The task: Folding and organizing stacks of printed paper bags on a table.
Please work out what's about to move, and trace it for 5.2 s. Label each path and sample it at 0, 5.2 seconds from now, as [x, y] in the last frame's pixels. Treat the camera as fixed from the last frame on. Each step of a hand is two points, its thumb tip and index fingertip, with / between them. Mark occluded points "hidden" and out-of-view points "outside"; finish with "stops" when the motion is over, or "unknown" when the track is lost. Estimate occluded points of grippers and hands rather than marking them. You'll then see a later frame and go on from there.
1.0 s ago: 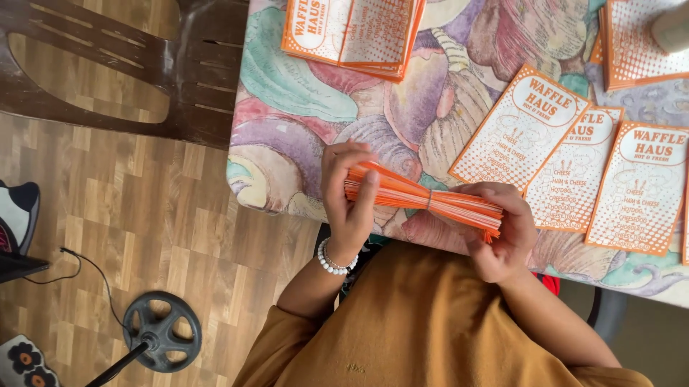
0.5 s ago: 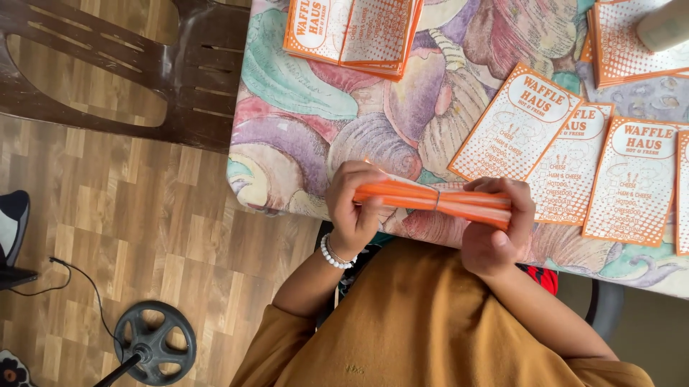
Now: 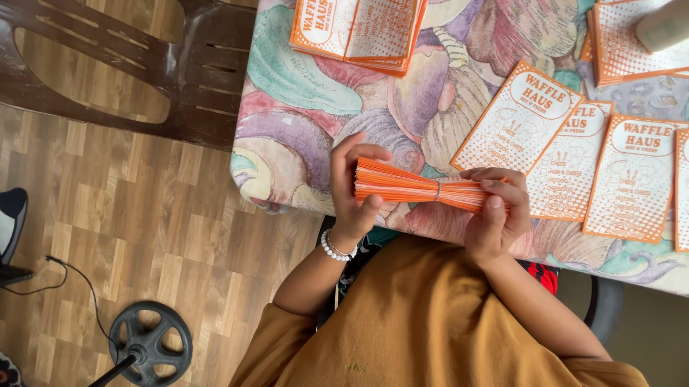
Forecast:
left hand: [388, 198]/[374, 146] [370, 181]/[353, 171]

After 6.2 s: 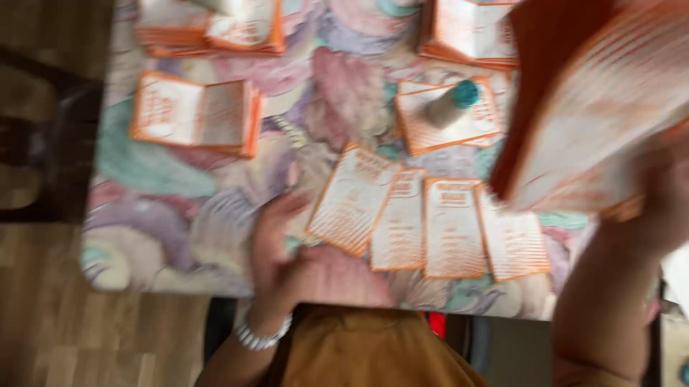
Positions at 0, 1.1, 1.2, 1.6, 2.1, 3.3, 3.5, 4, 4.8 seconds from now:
thick stack of orange Waffle Haus bags: [598, 108] [228, 262] [234, 263] [253, 287] [396, 274] [276, 297] [259, 293] [270, 293] [272, 299]
orange rubber band: hidden [307, 264] [308, 267] hidden hidden [343, 124] stops
left hand: [300, 256]/[293, 197] [203, 281]/[181, 227] [181, 305]/[95, 276] [258, 320]/[260, 317] [249, 200]/[245, 207] [249, 305]/[240, 271] [247, 299]/[242, 268] [249, 297]/[240, 280] [206, 293]/[211, 263]
right hand: [601, 139]/[640, 114] [272, 303]/[267, 268] [275, 306]/[272, 269] [284, 325]/[276, 288] [415, 315]/[416, 284] [297, 331]/[288, 276] [250, 344]/[265, 291] [280, 315]/[280, 293] [303, 309]/[324, 261]

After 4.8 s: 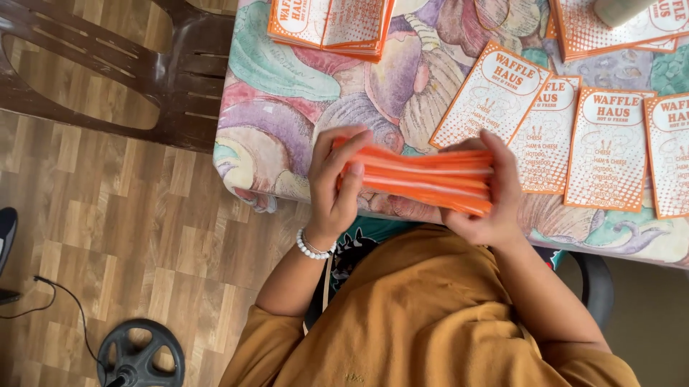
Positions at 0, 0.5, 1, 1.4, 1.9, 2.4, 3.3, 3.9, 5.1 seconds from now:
thick stack of orange Waffle Haus bags: [420, 177] [411, 168] [324, 189] [388, 169] [397, 153] [471, 83] [335, 149] [327, 140] [339, 124]
flat Waffle Haus paper bag: [488, 104] [488, 104] [492, 102] [497, 113] [497, 113] [497, 113] [502, 103] [496, 99] [496, 99]
flat Waffle Haus paper bag: [670, 156] [670, 156] [670, 156] [670, 156] [670, 156] [670, 156] [670, 156] [683, 149] outside
left hand: [358, 164]/[364, 132] [380, 185]/[346, 119] [265, 191]/[249, 162] [333, 181]/[314, 149] [355, 170]/[339, 114] [433, 22]/[421, 43] [335, 94]/[323, 105] [334, 88]/[321, 68] [310, 94]/[295, 71]
right hand: [440, 201]/[485, 134] [445, 193]/[501, 124] [453, 169]/[468, 124] [433, 245]/[499, 111] [424, 183]/[455, 105] [530, 78]/[536, 10] [455, 171]/[455, 115] [569, 165]/[597, 120] [572, 145]/[585, 112]

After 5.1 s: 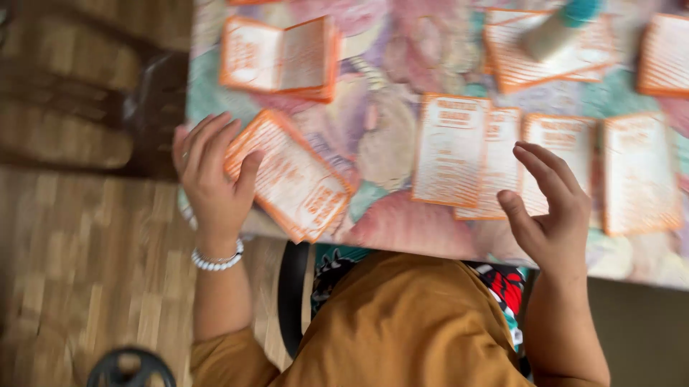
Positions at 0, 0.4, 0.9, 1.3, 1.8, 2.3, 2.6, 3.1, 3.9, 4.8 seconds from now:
thick stack of orange Waffle Haus bags: [289, 175] [288, 174] [298, 168] [316, 152] [321, 134] [417, 174] [399, 141] [360, 151] [409, 123] [478, 123]
loose stack of orange Waffle Haus bags: hidden hidden hidden [185, 213] [153, 253] [153, 253] [153, 253] [153, 253] [153, 253] [258, 199]
single Waffle Haus paper bag: hidden hidden hidden hidden hidden [272, 155] [265, 172] [248, 169] hidden hidden
single Waffle Haus paper bag: hidden hidden hidden hidden hidden hidden hidden hidden [245, 161] [264, 182]
left hand: [256, 151]/[241, 128] [249, 166]/[225, 143] [265, 182]/[230, 142] [270, 176]/[242, 141] [264, 169]/[256, 193] [240, 171]/[258, 177] [240, 172]/[212, 151] [304, 183]/[303, 166] [246, 170]/[217, 152] [323, 221]/[302, 193]
right hand: [505, 186]/[516, 152] [296, 169]/[308, 125] [309, 154]/[317, 137] [329, 133]/[331, 122] [358, 127]/[364, 114] [420, 163]/[416, 145] [411, 137]/[414, 120] [380, 142]/[384, 126] [419, 122]/[423, 107] [496, 123]/[500, 111]

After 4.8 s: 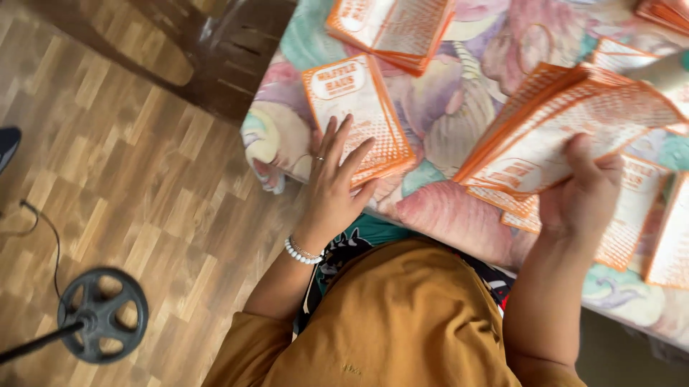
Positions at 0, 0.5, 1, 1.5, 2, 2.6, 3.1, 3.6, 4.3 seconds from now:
thick stack of orange Waffle Haus bags: [560, 129] [519, 207] [517, 214] [509, 244] [479, 252] [493, 224] [500, 224] stops
loose stack of orange Waffle Haus bags: [357, 118] [389, 129] [389, 129] [389, 129] [349, 110] [343, 118] stops
single Waffle Haus paper bag: [353, 114] [378, 123] [378, 123] [378, 123] [343, 108] [337, 118] stops
left hand: [380, 177]/[375, 141] [502, 229]/[485, 165] [502, 217]/[498, 199] [395, 209]/[448, 161] [380, 166]/[392, 154] [483, 261]/[500, 194] [453, 204]/[463, 201] [455, 207]/[472, 188] [459, 210]/[468, 208]
right hand: [579, 133]/[587, 123] [498, 210]/[538, 184] [502, 204]/[518, 192] [527, 250]/[512, 232] [492, 252]/[493, 252] [526, 243]/[510, 230] [549, 239]/[546, 227] [520, 240]/[574, 224] [535, 233]/[529, 222]

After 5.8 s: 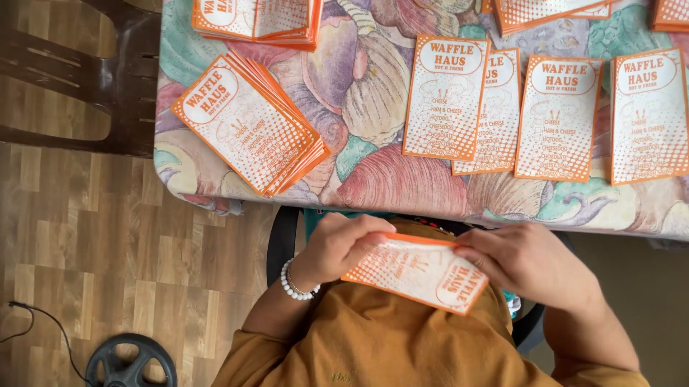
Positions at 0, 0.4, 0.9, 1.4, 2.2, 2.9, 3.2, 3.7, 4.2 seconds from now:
thick stack of orange Waffle Haus bags: [418, 269] [435, 193] [428, 170] [373, 192] [402, 185] [384, 219] [385, 231] [404, 220] [420, 268]
single Waffle Haus paper bag: hidden hidden [487, 132] [445, 153] [434, 134] stops
single Waffle Haus paper bag: hidden hidden hidden hidden hidden [437, 203] [467, 209] [418, 175] [441, 197]
left hand: [380, 238]/[391, 229] [384, 219]/[394, 155] [410, 154]/[411, 146] [357, 178]/[355, 164] [379, 170]/[373, 147] [369, 202]/[372, 203] [369, 211]/[376, 209] [396, 206]/[403, 196] [382, 270]/[397, 258]
right hand: [461, 257]/[461, 251] [511, 196]/[506, 201] [477, 157]/[458, 161] [461, 136]/[471, 152] [439, 191]/[453, 159] [484, 206]/[487, 193] [523, 214]/[521, 203] [438, 229]/[437, 217] [470, 200]/[483, 196]

